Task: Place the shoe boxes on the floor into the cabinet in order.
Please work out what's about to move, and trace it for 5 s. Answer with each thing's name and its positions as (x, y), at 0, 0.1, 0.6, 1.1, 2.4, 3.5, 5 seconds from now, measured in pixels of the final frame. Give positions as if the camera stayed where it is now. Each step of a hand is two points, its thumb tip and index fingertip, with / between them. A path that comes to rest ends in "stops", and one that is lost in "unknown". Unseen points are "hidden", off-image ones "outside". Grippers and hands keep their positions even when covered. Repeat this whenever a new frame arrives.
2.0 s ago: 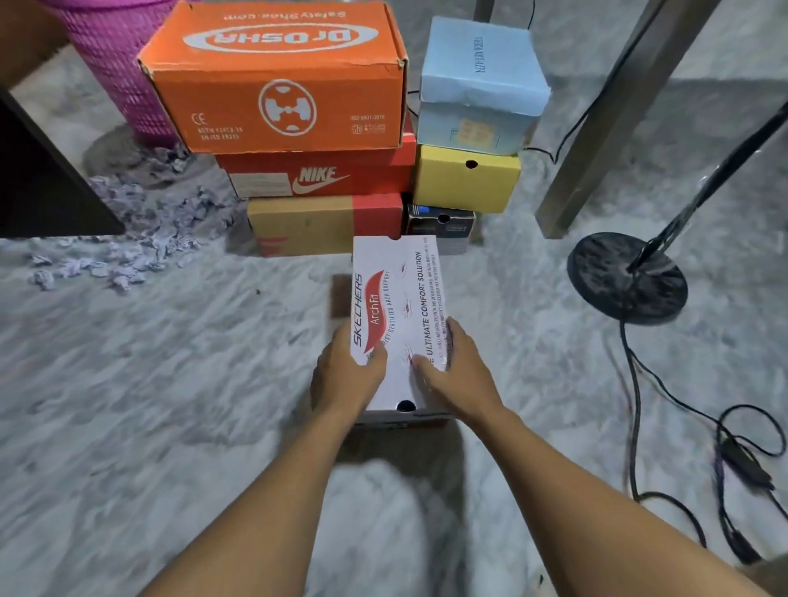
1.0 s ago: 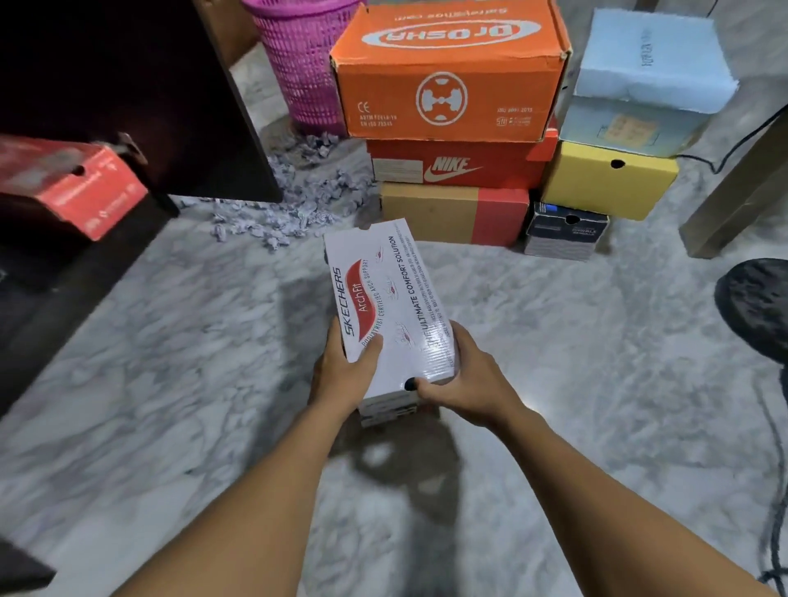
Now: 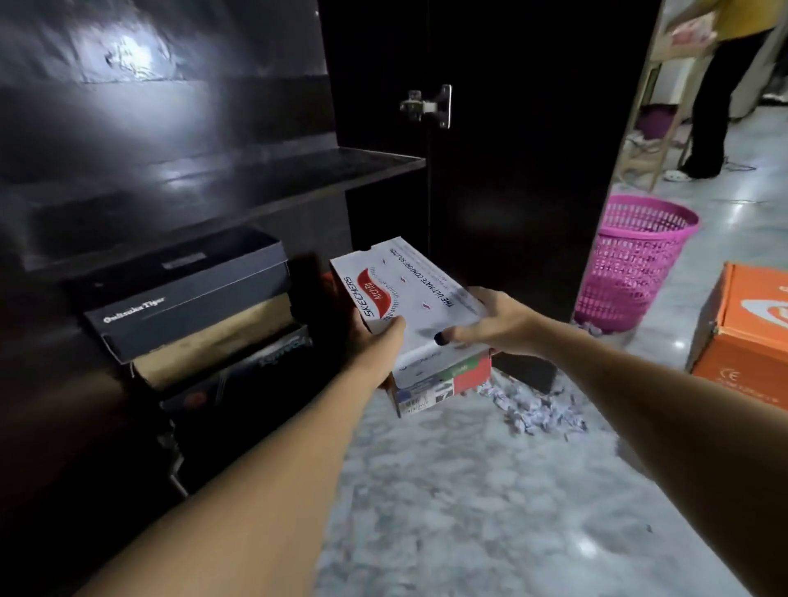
white Skechers Arch Fit shoe box: (412, 318) (407, 312) (400, 286) (397, 276) (373, 268) stops
orange Dr. Osha shoe box: (749, 332) (749, 332) (749, 332) (749, 332) (749, 332) outside (647, 408)
left hand: (400, 318)/(378, 304) (399, 311)/(377, 300) (420, 305)/(386, 286) (408, 292)/(388, 279) (437, 251)/(437, 247) (732, 449)/(686, 432) (595, 542)/(551, 511)
right hand: (452, 343)/(448, 317) (446, 330)/(441, 303) (436, 296)/(441, 277) (429, 293)/(440, 274) (464, 250)/(467, 238) outside outside

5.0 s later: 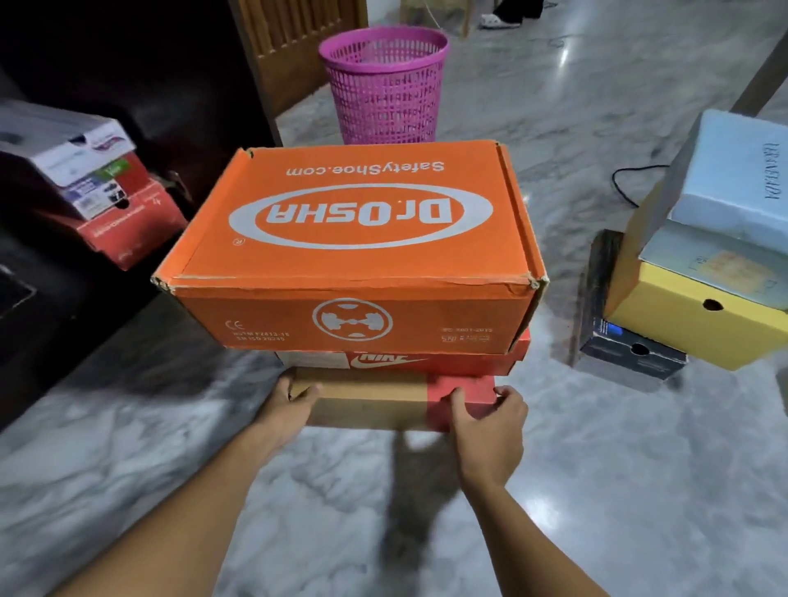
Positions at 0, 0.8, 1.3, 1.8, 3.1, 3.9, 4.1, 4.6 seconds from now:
orange Dr. Osha shoe box: (357, 246) (303, 269) (293, 274) (261, 271) outside outside outside outside
red Nike shoe box: (400, 361) (310, 417) (310, 417) (310, 417) hidden hidden hidden hidden
tan and red Skechers Performance shoe box: (392, 399) (331, 445) (287, 482) stops
left hand: (318, 379)/(292, 366) (269, 413)/(220, 407) (136, 371)/(140, 364) (62, 319)/(56, 319) unknown
right hand: (464, 386)/(492, 390) (454, 385)/(474, 385) (438, 277)/(452, 265) (379, 261)/(409, 230) outside outside outside outside

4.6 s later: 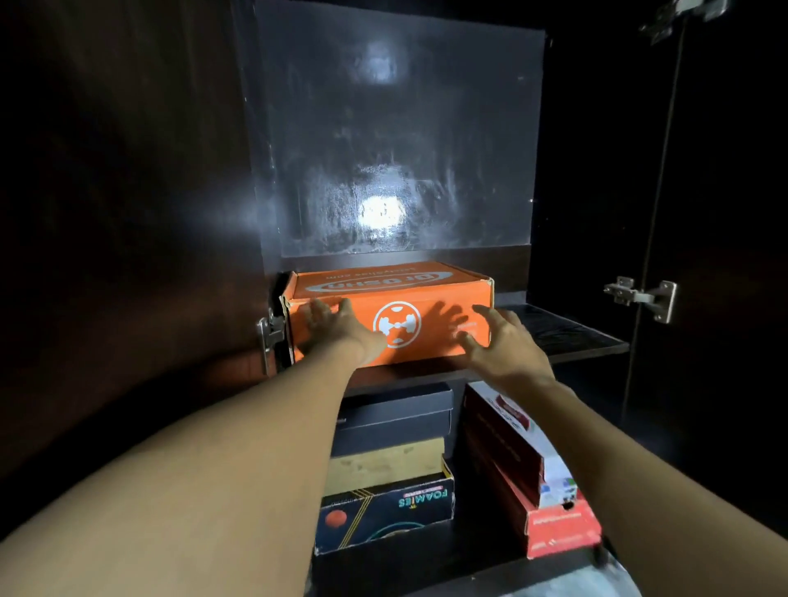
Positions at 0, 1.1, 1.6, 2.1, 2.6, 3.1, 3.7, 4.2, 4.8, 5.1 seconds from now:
red Nike shoe box: hidden outside hidden hidden outside outside (501, 194) (415, 205) (387, 225) (389, 218)
left hand: (379, 335)/(342, 298) outside outside outside outside (539, 488)/(502, 465) (380, 217)/(344, 238) (375, 237)/(323, 215) (339, 242)/(318, 219) (361, 247)/(331, 221)
right hand: (461, 330)/(476, 301) outside unknown

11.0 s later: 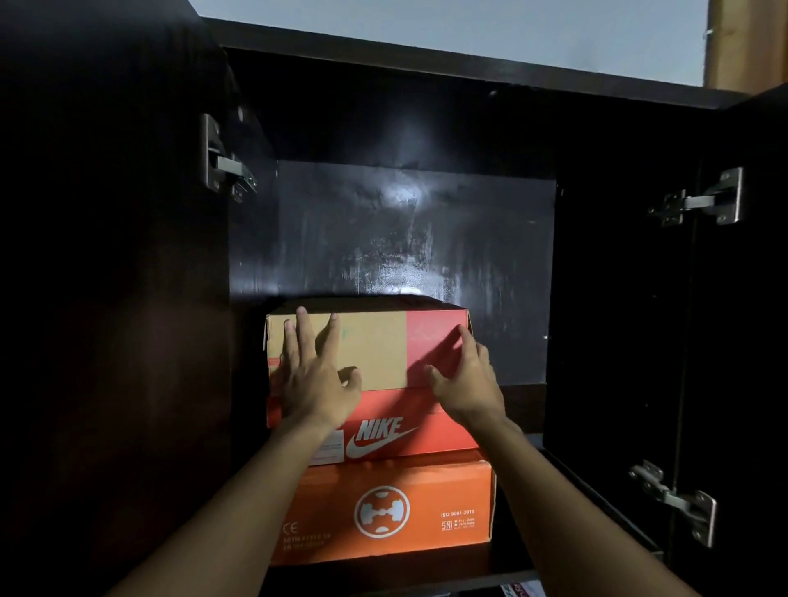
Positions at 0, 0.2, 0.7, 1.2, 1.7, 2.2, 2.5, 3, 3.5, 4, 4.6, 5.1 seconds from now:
left hand: (355, 368)/(333, 312) (352, 366)/(331, 315) (456, 488)/(448, 455) outside unknown
right hand: (427, 365)/(465, 323) (441, 360)/(467, 333) (555, 499)/(582, 456) outside unknown

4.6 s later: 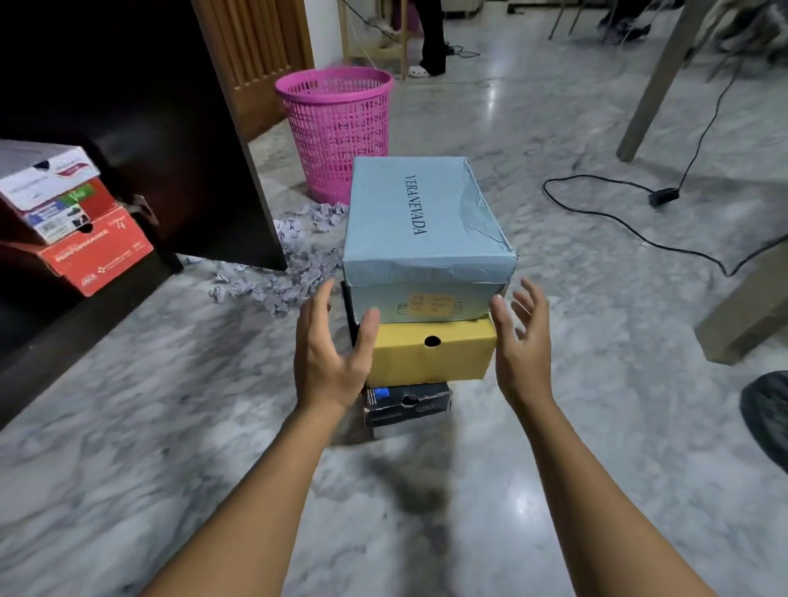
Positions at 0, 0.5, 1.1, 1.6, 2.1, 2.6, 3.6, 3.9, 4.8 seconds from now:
light blue Veranevada shoe box: (425, 234) (422, 231) (264, 188) (16, 29) outside outside outside outside outside
left hand: (373, 309)/(339, 280) (363, 243)/(372, 253) (178, 229)/(193, 241) outside outside outside outside outside (299, 220)/(288, 218)
right hand: (497, 298)/(516, 277) (473, 262)/(484, 249) (333, 211)/(348, 193) outside outside outside outside outside (344, 209)/(354, 201)

